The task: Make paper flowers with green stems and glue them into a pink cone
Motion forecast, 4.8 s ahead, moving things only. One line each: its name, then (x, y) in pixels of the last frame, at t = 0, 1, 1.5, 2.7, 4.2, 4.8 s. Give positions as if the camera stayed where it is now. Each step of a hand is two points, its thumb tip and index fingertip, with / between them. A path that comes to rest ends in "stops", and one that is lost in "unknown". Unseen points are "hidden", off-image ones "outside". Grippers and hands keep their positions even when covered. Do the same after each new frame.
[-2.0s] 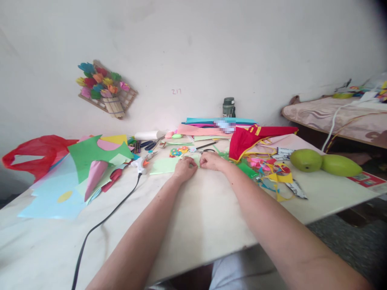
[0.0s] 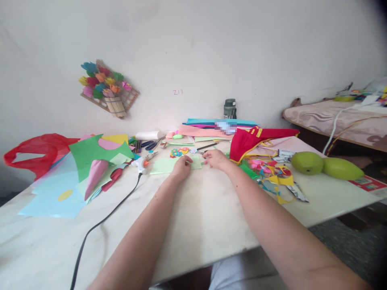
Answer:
right hand: (206, 161)/(201, 157) (204, 155)/(206, 154) (199, 167)/(200, 170) (201, 166)/(198, 165) stops

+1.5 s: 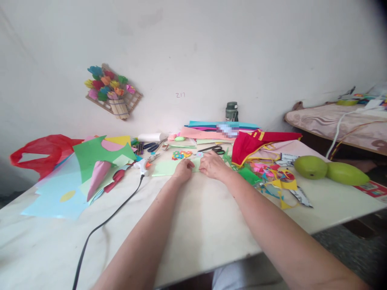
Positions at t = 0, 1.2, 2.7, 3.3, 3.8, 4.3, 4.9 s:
left hand: (188, 169)/(194, 167) (193, 169)/(195, 171) (191, 169)/(190, 170) (190, 168)/(189, 170) (189, 168)/(189, 166) (190, 171)/(198, 171) (197, 178)/(200, 172)
right hand: (201, 170)/(202, 172) (203, 168)/(200, 168) (201, 168)/(199, 168) (201, 167)/(200, 167) (201, 168)/(200, 167) (201, 168)/(201, 166) (203, 165)/(201, 152)

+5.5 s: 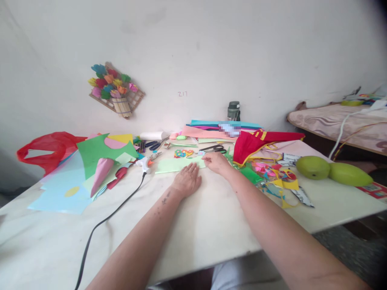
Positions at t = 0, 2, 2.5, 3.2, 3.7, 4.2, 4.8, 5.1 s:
left hand: (200, 178)/(199, 168) (200, 178)/(199, 168) (200, 178)/(199, 168) (201, 178)/(201, 169) (201, 178)/(202, 169) (201, 177)/(202, 169) (184, 172)/(189, 158) (184, 170)/(185, 168)

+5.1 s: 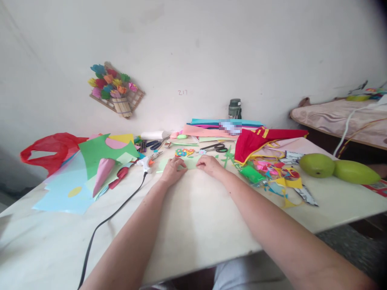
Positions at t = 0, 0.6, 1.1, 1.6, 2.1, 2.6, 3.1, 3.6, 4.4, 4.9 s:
left hand: (185, 170)/(185, 168) (185, 168)/(184, 168) (185, 167)/(183, 169) (186, 167)/(184, 155) (182, 167)/(183, 157) (185, 167)/(185, 156) (194, 166)/(185, 155) (188, 166)/(177, 155) (174, 170)/(174, 169) (175, 172)/(177, 170)
right hand: (198, 167)/(196, 168) (196, 167)/(197, 167) (197, 166)/(196, 166) (196, 166)/(191, 166) (189, 169)/(192, 167) (199, 166)/(192, 164) (199, 165)/(195, 154) (195, 166)/(196, 152) (201, 166)/(199, 158) (189, 169)/(189, 169)

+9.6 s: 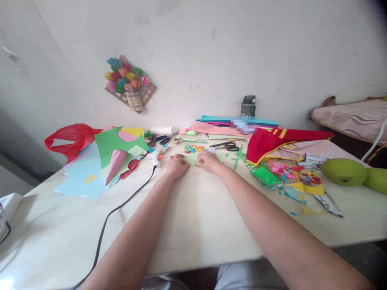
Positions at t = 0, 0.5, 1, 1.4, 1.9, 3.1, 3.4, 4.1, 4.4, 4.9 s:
left hand: (188, 165)/(187, 167) (188, 165)/(186, 167) (188, 165)/(186, 157) (188, 164)/(187, 156) (186, 164)/(186, 156) (200, 174)/(197, 166) (196, 171)/(196, 169) (173, 171)/(180, 167) (177, 169)/(179, 167) (177, 167)/(178, 168)
right hand: (196, 163)/(199, 165) (198, 163)/(202, 165) (200, 164)/(203, 159) (201, 163)/(201, 150) (201, 163)/(199, 152) (200, 155)/(194, 149) (190, 156)/(185, 152) (186, 167)/(184, 166) stops

